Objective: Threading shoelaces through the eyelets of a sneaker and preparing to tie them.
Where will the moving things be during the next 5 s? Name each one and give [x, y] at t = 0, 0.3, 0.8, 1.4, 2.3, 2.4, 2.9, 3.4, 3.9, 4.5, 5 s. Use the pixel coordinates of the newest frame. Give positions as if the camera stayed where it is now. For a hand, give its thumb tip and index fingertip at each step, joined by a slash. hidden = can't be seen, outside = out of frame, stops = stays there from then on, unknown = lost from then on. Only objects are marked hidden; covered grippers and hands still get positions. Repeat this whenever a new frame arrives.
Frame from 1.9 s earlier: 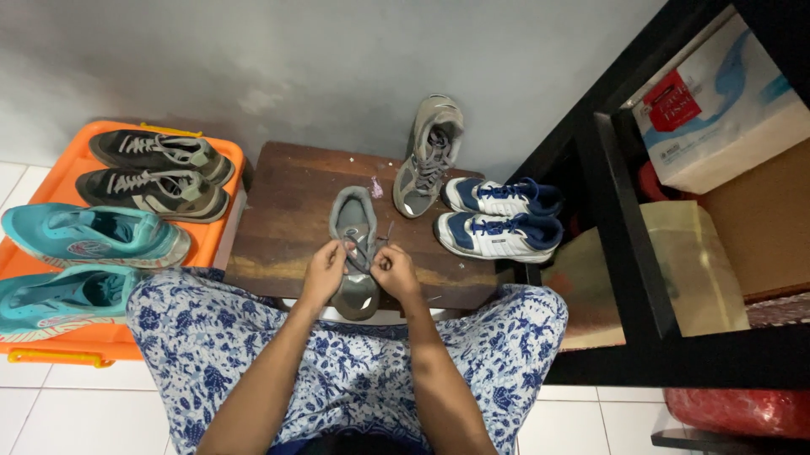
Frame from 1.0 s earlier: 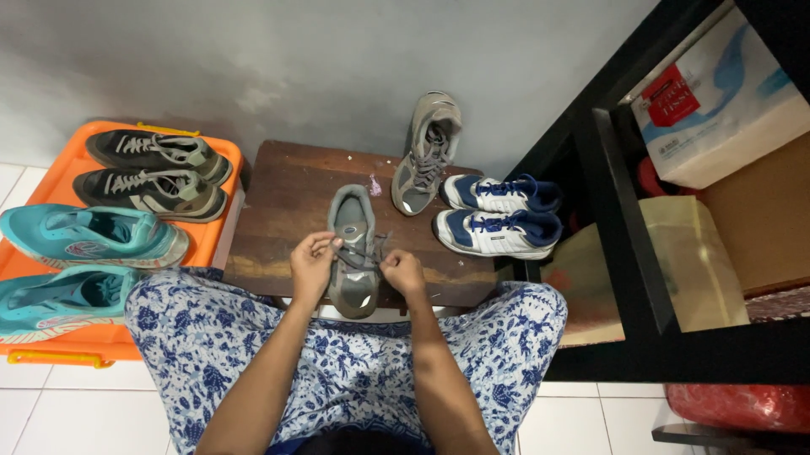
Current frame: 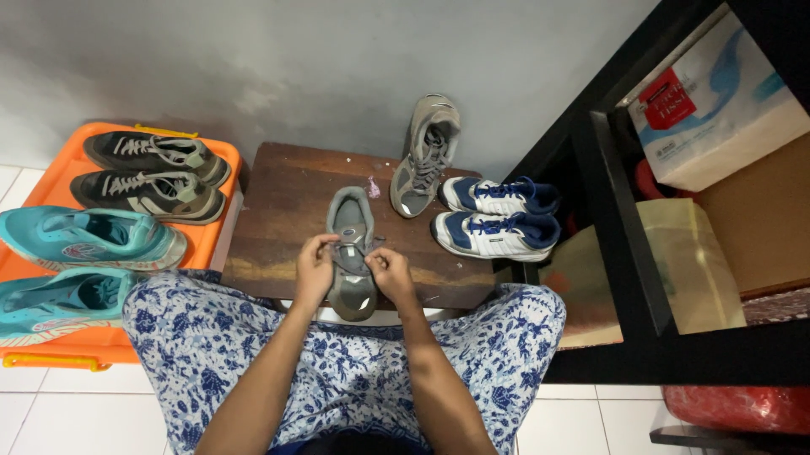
left hand: [328, 251]/[340, 241] [354, 255]/[355, 253] [347, 245]/[351, 247] [305, 226]/[316, 230] [332, 237]/[341, 237] [324, 234]/[333, 233] [316, 229]/[321, 228] [344, 242]/[338, 239] [330, 254]/[328, 244] [341, 264]/[333, 248] [342, 261]/[334, 246]
right hand: [367, 260]/[367, 262] [365, 258]/[365, 256] [358, 267]/[357, 267] [379, 277]/[378, 276] [355, 260]/[362, 268] [367, 266]/[371, 270] [391, 276]/[388, 280] [392, 250]/[384, 245] [359, 262]/[359, 257] stops

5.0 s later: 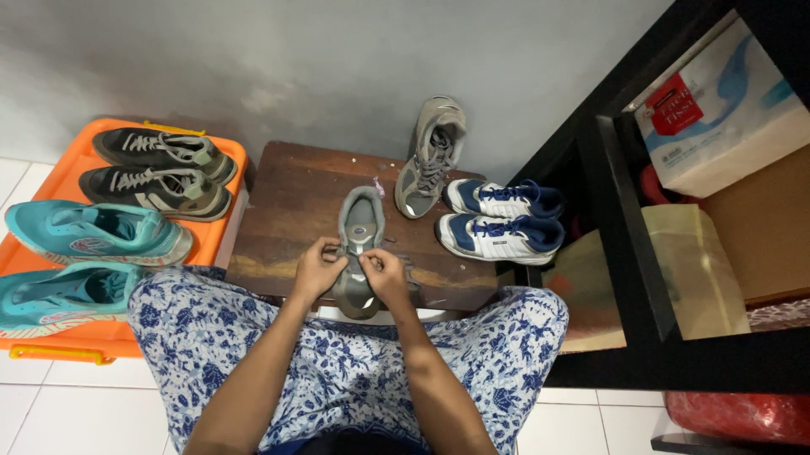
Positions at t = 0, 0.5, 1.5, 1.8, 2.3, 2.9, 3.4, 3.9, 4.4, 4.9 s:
left hand: [345, 260]/[338, 245] [350, 264]/[341, 262] [342, 265]/[343, 262] [339, 272]/[345, 261] [341, 277]/[345, 262] [346, 276]/[346, 262] [345, 275]/[346, 265] [328, 265]/[328, 263] [296, 230]/[297, 232] [338, 270]/[335, 272]

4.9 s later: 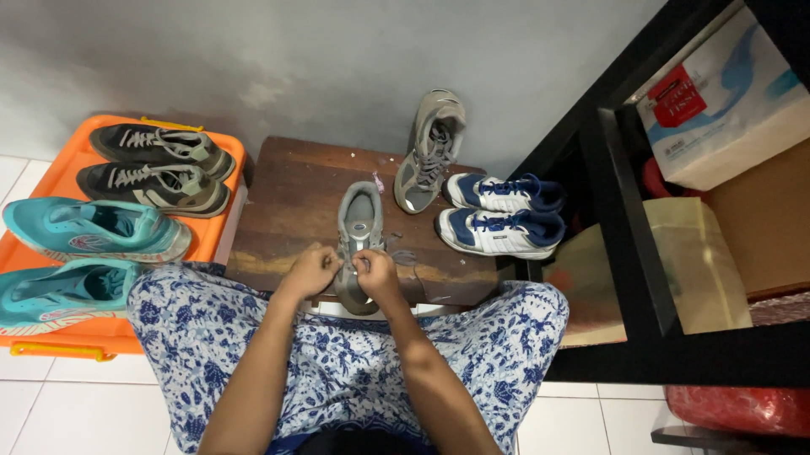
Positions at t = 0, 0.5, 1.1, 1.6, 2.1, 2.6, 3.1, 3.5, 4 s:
left hand: [337, 265]/[335, 268] [319, 243]/[319, 254] [330, 247]/[335, 251] [349, 269]/[342, 264] [319, 240]/[325, 249] [339, 263]/[338, 262] [335, 251]/[331, 259] [350, 266]/[341, 253] [334, 270]/[341, 267]
right hand: [354, 261]/[354, 262] [357, 261]/[355, 261] [357, 261]/[355, 260] [358, 261]/[355, 259] [357, 261]/[354, 260] [356, 261]/[354, 259] [356, 261]/[354, 259] [355, 262]/[354, 259] [377, 263]/[362, 251]

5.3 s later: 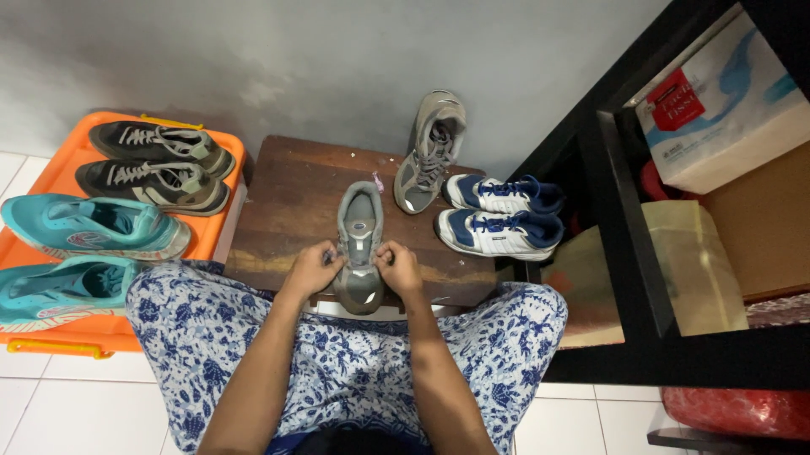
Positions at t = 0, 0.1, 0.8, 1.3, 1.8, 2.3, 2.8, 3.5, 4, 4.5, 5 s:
gray shoelace: [358, 269] [358, 270] [360, 270] [360, 269] [362, 269] [361, 268] [361, 264] [361, 250] stops
left hand: [341, 263]/[333, 263] [339, 261]/[332, 262] [339, 256]/[329, 253] [339, 255]/[329, 254] [339, 254]/[332, 252] [338, 248]/[331, 240] [331, 242]/[333, 232] [364, 257]/[358, 254] [316, 236]/[321, 243] [326, 238]/[329, 248] [343, 246]/[345, 258]
right hand: [376, 261]/[378, 257] [379, 261]/[378, 258] [387, 258]/[380, 251] [383, 256]/[390, 259] [395, 241]/[395, 254] [392, 236]/[385, 243] [379, 244]/[374, 238] [370, 250]/[362, 240] [381, 249]/[366, 244] [362, 260]/[363, 251] [364, 256]/[367, 253]

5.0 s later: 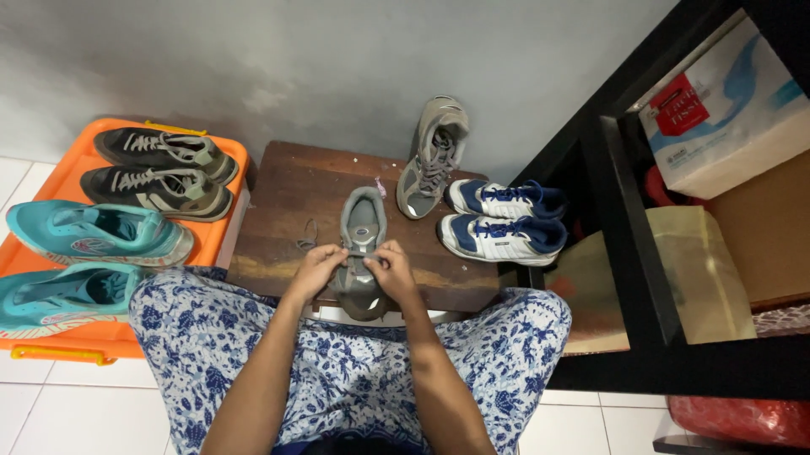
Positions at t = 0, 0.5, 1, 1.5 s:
right hand: [366, 262]/[369, 258] [378, 256]/[382, 258] [380, 248]/[384, 256] [368, 258]/[371, 258]

